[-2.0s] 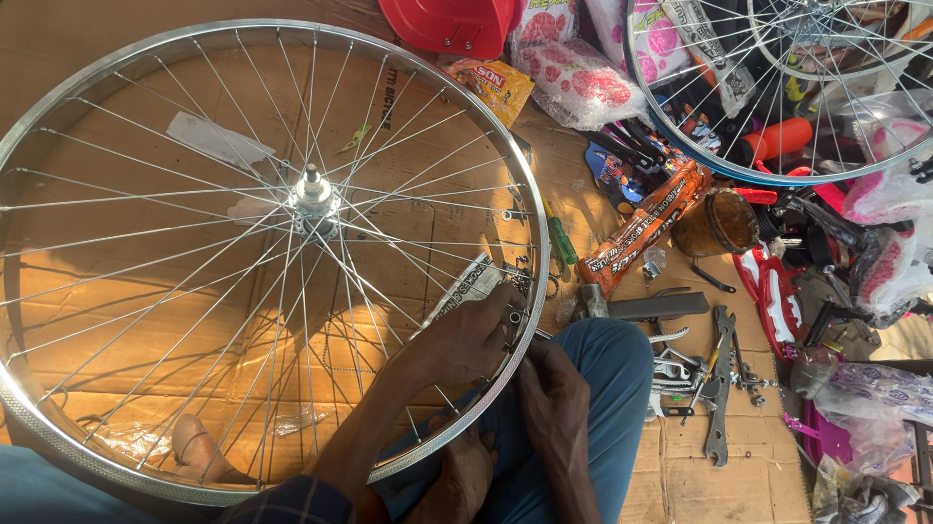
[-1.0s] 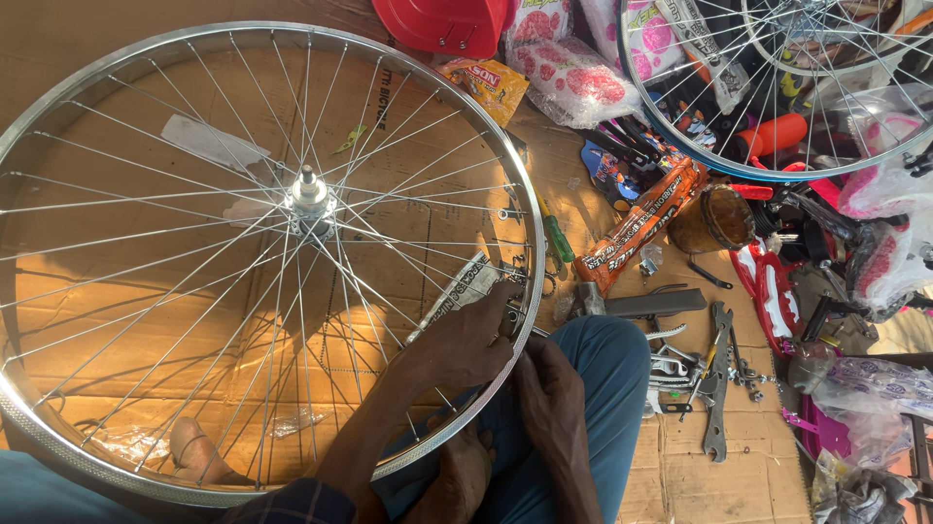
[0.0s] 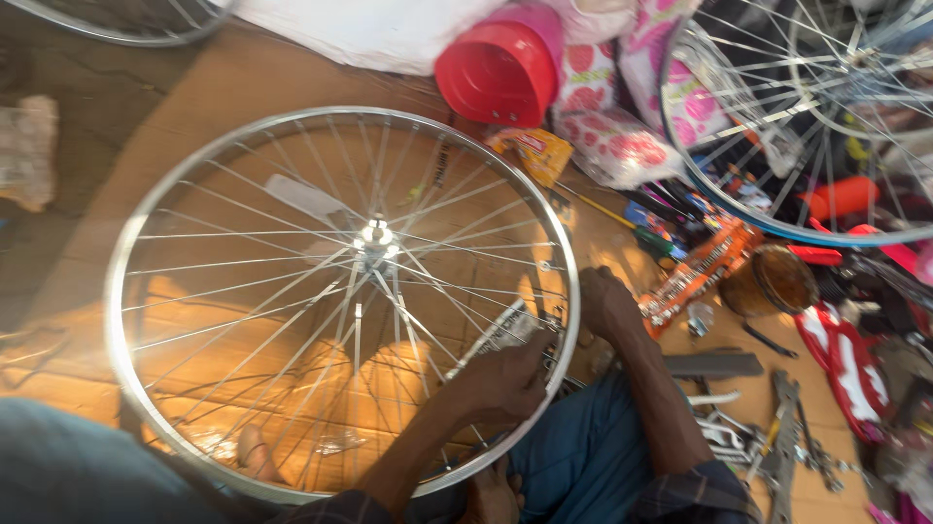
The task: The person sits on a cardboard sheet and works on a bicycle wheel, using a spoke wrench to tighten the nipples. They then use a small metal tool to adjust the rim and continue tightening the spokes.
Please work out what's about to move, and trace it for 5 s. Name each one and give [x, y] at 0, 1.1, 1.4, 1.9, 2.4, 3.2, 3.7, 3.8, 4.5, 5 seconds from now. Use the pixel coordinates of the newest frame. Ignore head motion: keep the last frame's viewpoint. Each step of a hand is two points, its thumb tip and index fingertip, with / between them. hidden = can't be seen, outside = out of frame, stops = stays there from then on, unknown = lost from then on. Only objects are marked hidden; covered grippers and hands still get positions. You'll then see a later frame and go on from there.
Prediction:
silver spoked bicycle wheel with blue rim stripe: [364, 274] [362, 200] [363, 197] [363, 197] [363, 197] [345, 230] stops
round metal spoke wrench: hidden [600, 286] [563, 312] [493, 364] [408, 427] [215, 243] [221, 247] [233, 244] [238, 246] [232, 242]
left hand: [546, 383]/[551, 344] [275, 358]/[313, 320] [242, 413]/[268, 366] outside/[300, 471] [271, 318]/[178, 313] [154, 263]/[130, 224] [136, 275]/[159, 265] [131, 275]/[165, 262] [133, 272]/[153, 264] [136, 278]/[147, 275]
right hand: [572, 287]/[579, 278] [569, 284]/[595, 294] [474, 389]/[491, 376] [413, 451]/[427, 432] [397, 429]/[402, 426] [224, 265]/[208, 220] [231, 272]/[205, 221] [238, 271]/[219, 222] [235, 274]/[234, 227] [224, 268]/[230, 223]

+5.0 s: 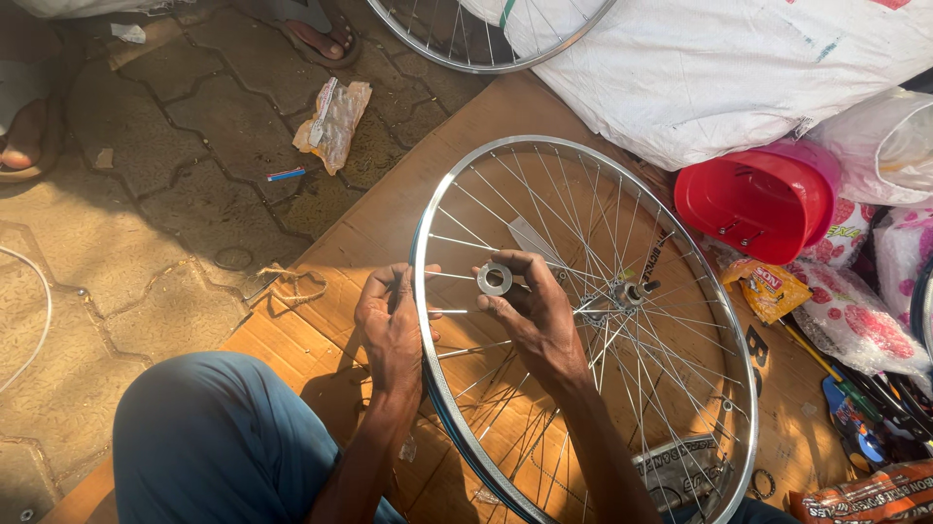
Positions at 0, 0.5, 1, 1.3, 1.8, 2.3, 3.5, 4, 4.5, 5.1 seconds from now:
silver spoked bicycle wheel with blue rim stripe: [604, 313] [605, 312] [603, 313] [606, 312] [591, 316] [571, 310] [638, 311] stops
round metal spoke wrench: [494, 278] [478, 285] [437, 275] [439, 261] [428, 289] [400, 267] [483, 264] [497, 270] [511, 276] [480, 261]
left hand: [407, 275]/[410, 273] [410, 287]/[426, 304] [397, 265]/[415, 286] [410, 251]/[431, 254] [409, 304]/[407, 283] [366, 282]/[386, 265] [452, 280]/[462, 261] [456, 273]/[467, 257] [460, 256]/[460, 238] [458, 269]/[465, 252]
right hand: [482, 299]/[496, 259] [461, 304]/[478, 273] [440, 288]/[435, 270] [437, 276]/[446, 261] [426, 315]/[424, 289] [398, 286]/[403, 269] [478, 281]/[489, 258] [482, 267]/[481, 254] [501, 285]/[504, 257] [473, 269]/[488, 260]

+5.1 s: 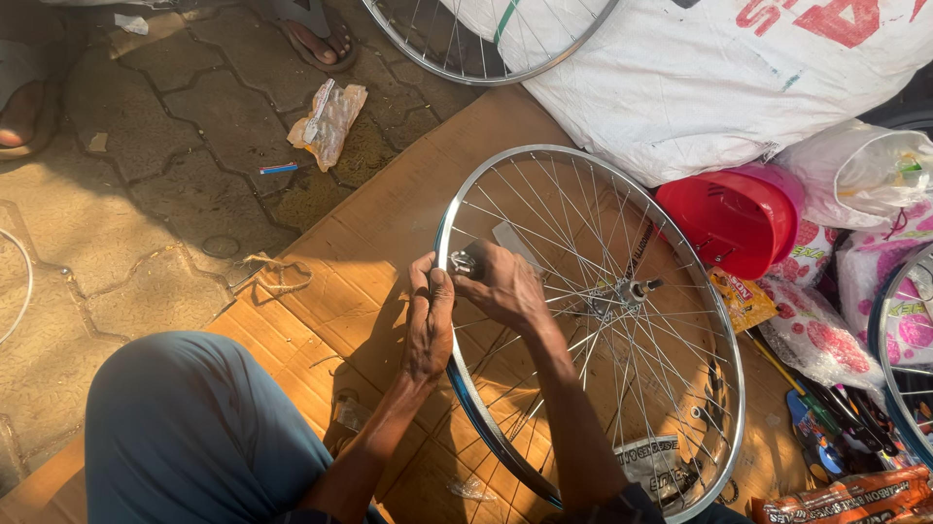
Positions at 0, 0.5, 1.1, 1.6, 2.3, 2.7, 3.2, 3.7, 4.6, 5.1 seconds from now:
round metal spoke wrench: [462, 263] [484, 264] [481, 251] [466, 267] [460, 260] stops
left hand: [440, 268]/[448, 254] [445, 272]/[449, 253] [442, 256]/[453, 243] [466, 309]/[440, 245] [455, 314]/[441, 242] stops

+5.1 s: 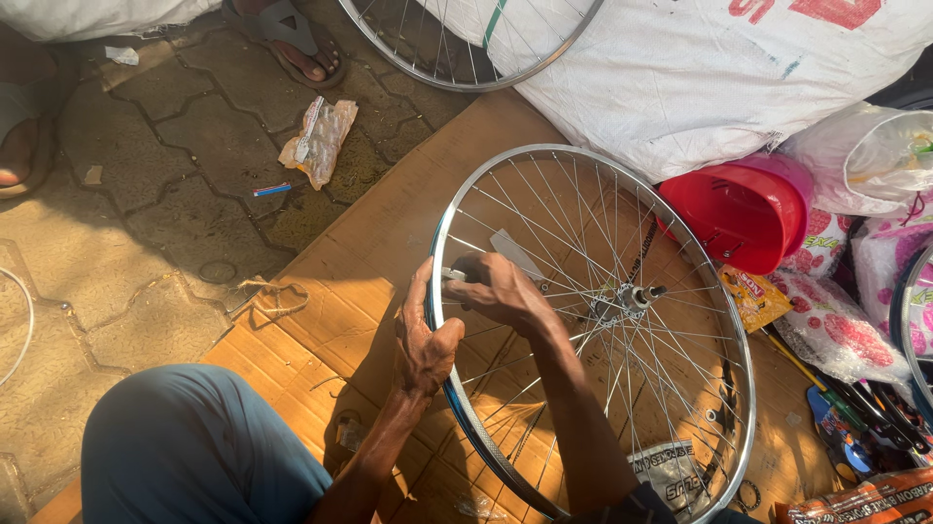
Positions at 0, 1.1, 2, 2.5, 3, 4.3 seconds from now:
silver spoked bicycle wheel with blue rim stripe: [609, 317] [559, 325] [584, 316] stops
round metal spoke wrench: [453, 275] [405, 250] [438, 244] [442, 250] stops
left hand: [453, 326]/[434, 259] [394, 278]/[386, 231] [414, 318]/[414, 233] [420, 314]/[415, 233] [420, 316]/[414, 246] [425, 315]/[421, 248]
right hand: [446, 290]/[456, 276] [404, 260]/[415, 242] [438, 250]/[452, 232] [435, 253]/[456, 240] [433, 270]/[450, 253] [442, 266]/[456, 251]

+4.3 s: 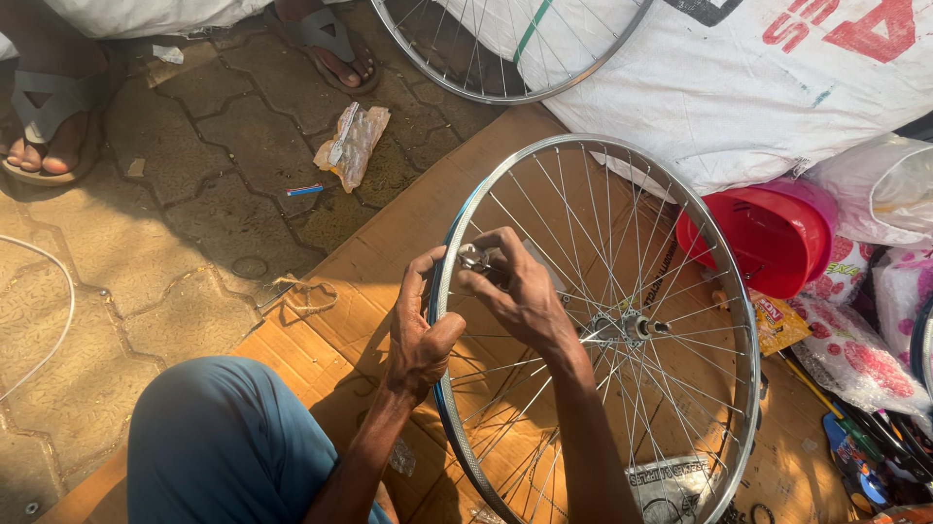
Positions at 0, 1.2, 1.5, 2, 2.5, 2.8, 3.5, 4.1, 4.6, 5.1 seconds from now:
round metal spoke wrench: [472, 258] [506, 265] [469, 295] [472, 296] [468, 293] [466, 295] [466, 296] [468, 295] [467, 294] [493, 294]
left hand: [452, 321]/[450, 255] [456, 316]/[437, 295] [457, 317]/[437, 294] [462, 290]/[445, 293] [446, 282]/[442, 294] stops
right hand: [468, 274]/[482, 260] [484, 283]/[505, 257] [475, 316]/[468, 277] [476, 318]/[479, 292] [468, 316]/[480, 289] [464, 315]/[471, 295] [461, 317]/[471, 295] [461, 319]/[476, 283] [479, 291]/[473, 289] [475, 322]/[485, 288]

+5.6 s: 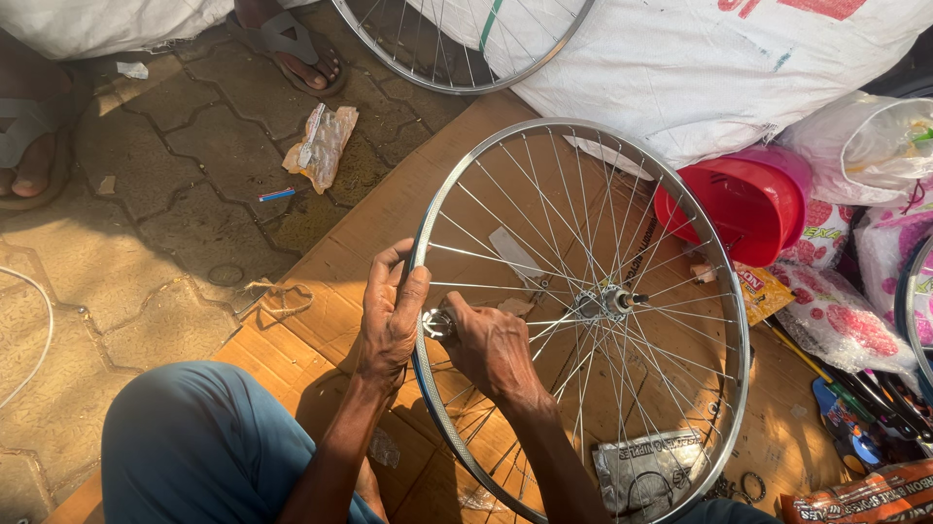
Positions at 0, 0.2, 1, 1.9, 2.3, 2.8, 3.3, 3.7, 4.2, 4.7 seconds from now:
round metal spoke wrench: [436, 323] [437, 320] [464, 339] [430, 258] stops
right hand: [436, 332]/[446, 322] [426, 328]/[439, 305] [458, 362]/[460, 321] [428, 269]/[438, 255] [423, 274]/[438, 257] [425, 274]/[440, 254] [427, 278]/[441, 266] [435, 259]/[439, 262] [426, 277]/[444, 245] [426, 279]/[442, 266]

